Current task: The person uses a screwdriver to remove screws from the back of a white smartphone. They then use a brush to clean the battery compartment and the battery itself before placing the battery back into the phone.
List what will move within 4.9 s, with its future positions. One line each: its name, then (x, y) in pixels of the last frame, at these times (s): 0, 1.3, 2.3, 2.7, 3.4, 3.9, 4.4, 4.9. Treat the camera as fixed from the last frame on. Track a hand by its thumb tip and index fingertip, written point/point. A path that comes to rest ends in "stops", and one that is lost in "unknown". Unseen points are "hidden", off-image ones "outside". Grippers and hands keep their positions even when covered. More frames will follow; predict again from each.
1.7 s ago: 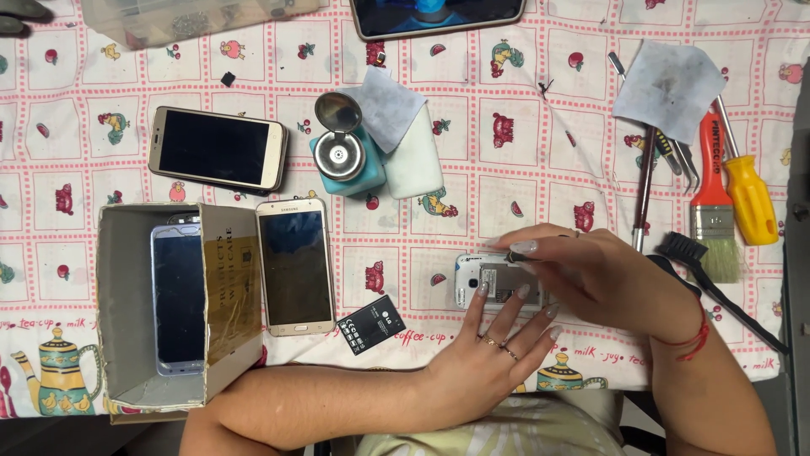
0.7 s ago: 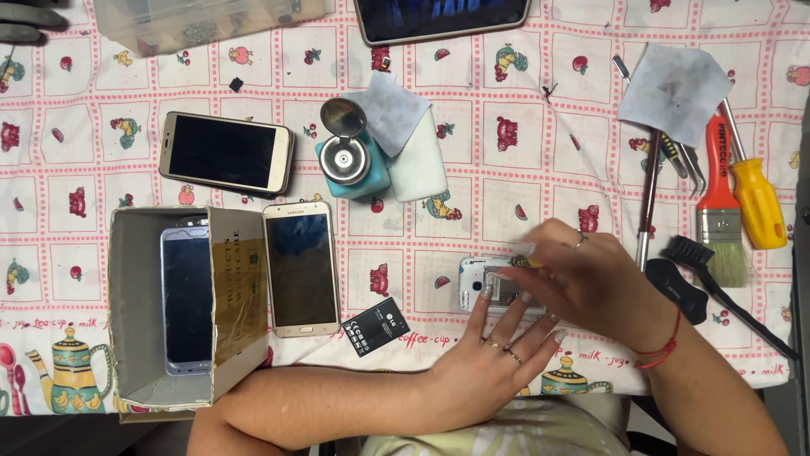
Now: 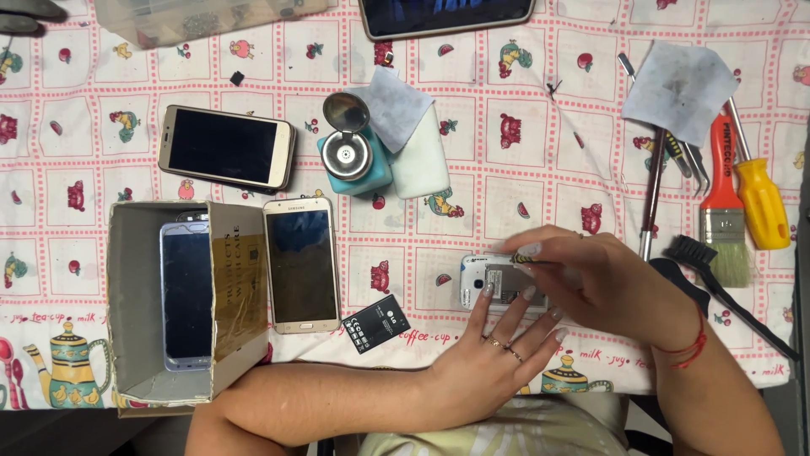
right hand: (534, 270)/(526, 256) (516, 270)/(533, 253) (538, 270)/(506, 258) (518, 268)/(535, 255) (517, 270)/(527, 254) (536, 273)/(522, 267) (536, 270)/(514, 271) (518, 275)/(531, 266)

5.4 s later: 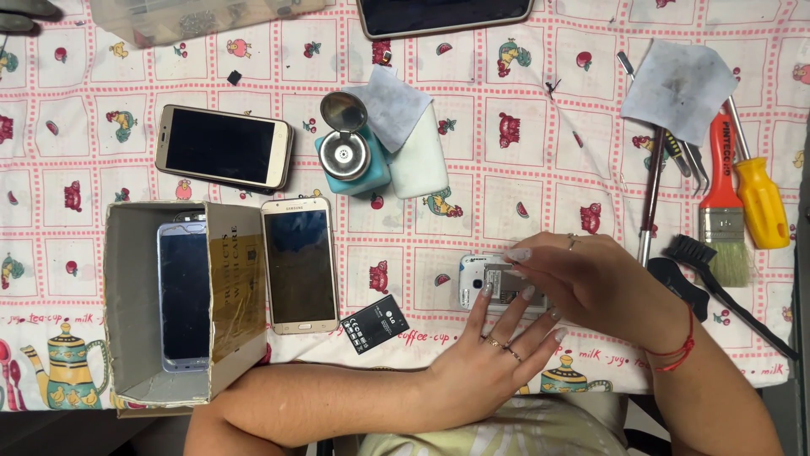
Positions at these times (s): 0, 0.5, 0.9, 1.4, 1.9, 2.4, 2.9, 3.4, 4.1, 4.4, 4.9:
black and yellow precision screwdriver: (511, 260) (523, 260) (524, 258) (557, 231) (563, 236) (616, 196) (609, 164) stops
white smartphone with open back: (502, 282) (504, 283) (500, 282) (501, 270) (509, 283) (503, 294) stops
black LG battery: (375, 324) (375, 324) (375, 324) (375, 324) (375, 324) (375, 324) (399, 321) (382, 312) (501, 220) (506, 212) (508, 211)
long thin brush with dark red handle: (652, 185) (652, 185) (652, 185) (652, 185) (652, 185) (652, 185) (652, 185) (655, 191) (761, 220) (701, 273) (671, 277)
left hand: (522, 372)/(560, 336) (520, 372)/(558, 338) (536, 410)/(557, 338) (551, 380)/(543, 321) (523, 363)/(530, 334) (514, 355)/(492, 356) (427, 342)/(401, 309) (393, 344)/(371, 319) (520, 247)/(511, 214) (521, 254)/(515, 166) (516, 256)/(515, 175)
right hand: (522, 276)/(516, 263) (521, 268)/(526, 268) (516, 266)/(523, 260) (535, 240)/(565, 196) (547, 248)/(556, 195) (607, 194)/(625, 120) (616, 163)/(630, 121) (646, 188)/(669, 204) (682, 188)/(639, 186) (583, 222)/(572, 215) (559, 240)/(544, 240)

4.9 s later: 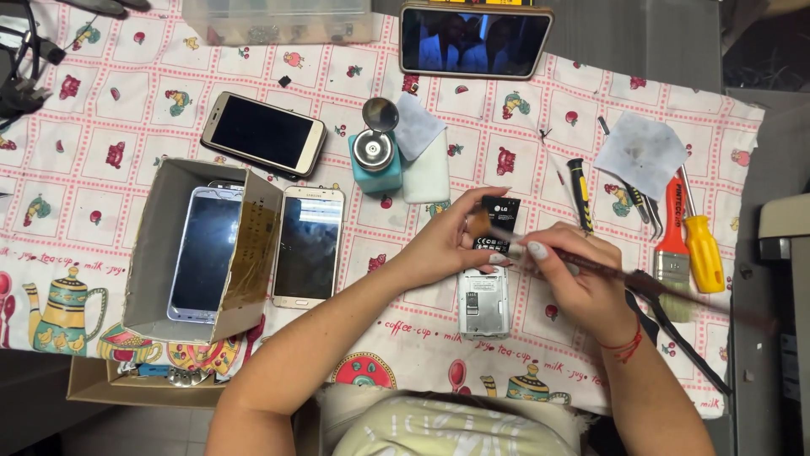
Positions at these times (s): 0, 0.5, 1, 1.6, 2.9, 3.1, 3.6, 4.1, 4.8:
long thin brush with dark red handle: (620, 275) (642, 274) (653, 257) (650, 259) (632, 277) (626, 276) (605, 285) (611, 292) (641, 260)
left hand: (499, 259)/(506, 191) (498, 258)/(508, 192) (497, 257)/(508, 193) (497, 258)/(508, 194) (500, 258)/(508, 193) (500, 260)/(508, 194) (503, 258)/(511, 199) (479, 201)/(504, 184) (480, 210)/(503, 185)
right hand: (536, 240)/(524, 240) (556, 229)/(546, 238) (570, 216)/(555, 225) (561, 218)/(546, 225) (545, 230)/(534, 229) (537, 234)/(526, 235) (541, 234)/(528, 229) (527, 255)/(514, 262) (550, 236)/(541, 254)

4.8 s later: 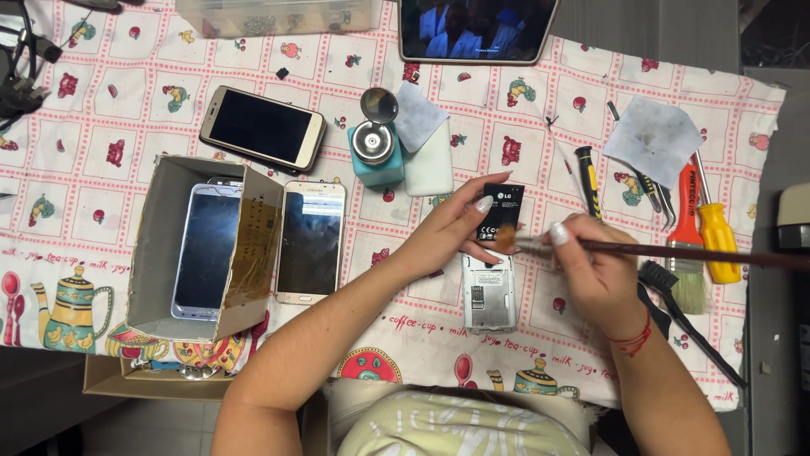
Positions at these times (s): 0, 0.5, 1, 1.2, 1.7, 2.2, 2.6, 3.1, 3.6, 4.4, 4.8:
black LG battery: (500, 213) (496, 211) (486, 209) (480, 208) (473, 212) (475, 210) (479, 211) (481, 211) (487, 207) (492, 209) (478, 207)
long thin brush with dark red handle: (652, 251) (658, 246) (658, 246) (646, 251) (624, 268) (613, 271) (630, 270) (637, 268) (664, 249) (656, 245) (654, 225)
left hand: (483, 202)/(506, 175) (478, 199)/(500, 170) (477, 195)/(496, 170) (473, 192)/(494, 170) (474, 189)/(506, 185) (461, 180)/(504, 191) (471, 187)/(506, 192) (469, 192)/(491, 202) (486, 220)/(498, 198) (480, 214)/(490, 198) (484, 210)/(485, 194)
right hand: (556, 228)/(547, 246) (584, 213)/(559, 222) (591, 216)/(570, 220) (556, 229)/(540, 238) (552, 228)/(535, 221) (526, 246)/(509, 245) (532, 246)/(515, 250) (548, 243)/(532, 254) (613, 214)/(591, 218) (601, 219)/(579, 223) (583, 205)/(565, 214)

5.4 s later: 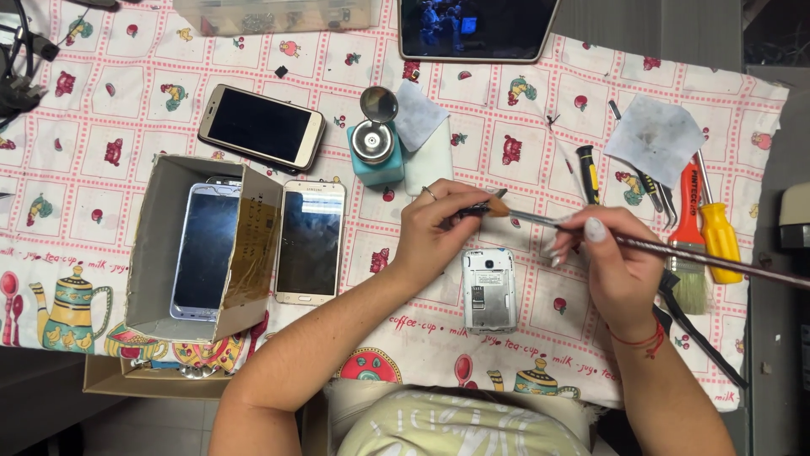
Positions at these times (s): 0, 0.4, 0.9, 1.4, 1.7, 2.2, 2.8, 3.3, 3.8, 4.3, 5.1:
black LG battery: (473, 208) (476, 214) (466, 218) (475, 212) (474, 206) (482, 192) (508, 232) (508, 223) (506, 227) (497, 305) (488, 318)
long thin brush with dark red handle: (652, 247) (604, 321) (609, 311) (595, 315) (651, 269) (579, 242) (558, 255) (544, 248) (536, 263) (539, 356) (522, 364)
left hand: (472, 216)/(488, 197) (479, 218)/(487, 198) (480, 218)/(485, 199) (479, 220)/(488, 199) (478, 212)/(483, 196) (476, 201)/(465, 192) (497, 237)/(486, 225) (489, 233)/(487, 218) (497, 245)/(488, 197) (488, 217)/(494, 221) (491, 228)/(507, 237)
right hand: (590, 224)/(567, 226) (530, 271)/(515, 265) (540, 260)/(522, 254) (524, 269)/(510, 260) (586, 220)/(566, 216) (546, 218)/(540, 206) (492, 255)/(523, 255) (484, 254)/(515, 230) (483, 270)/(500, 250) (514, 322)/(506, 310) (486, 354)/(485, 326)

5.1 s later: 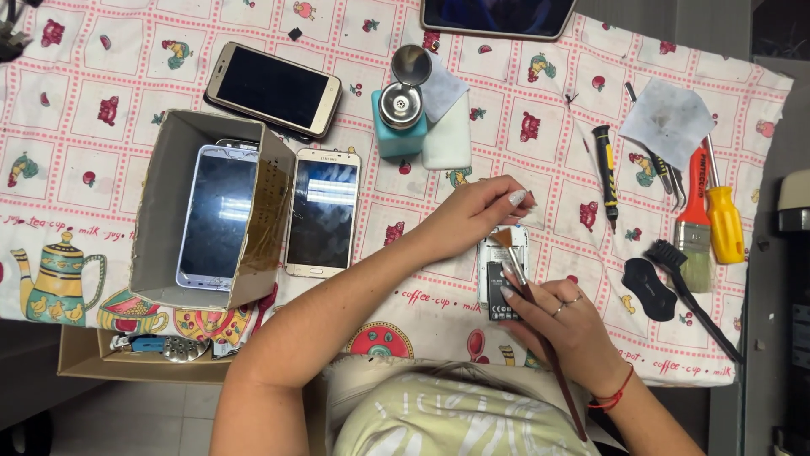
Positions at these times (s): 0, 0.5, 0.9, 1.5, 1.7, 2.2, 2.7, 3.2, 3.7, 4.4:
black LG battery: (504, 290) (504, 272) stops
long thin brush with dark red handle: (542, 332) (555, 290) (546, 249) (597, 104) (540, 66) (498, 35) (605, 76) (663, 234) (648, 277) (634, 203)
left hand: (515, 197)/(529, 208) (500, 214)/(535, 190) (496, 218)/(531, 188) (495, 212)/(525, 199) (497, 214)/(527, 198) (496, 214)/(526, 200) (495, 212)/(526, 199) (499, 202)/(514, 192) (495, 217)/(489, 220) (506, 185)/(510, 177)
right hand: (503, 324)/(506, 295) (499, 304)/(529, 253) (491, 278)/(525, 207) (570, 132)/(558, 96) (508, 96)/(521, 45) (464, 69)/(486, 9) (590, 51)/(578, 26) (595, 218)/(567, 221) (580, 239)/(559, 247) (559, 204)/(540, 222)

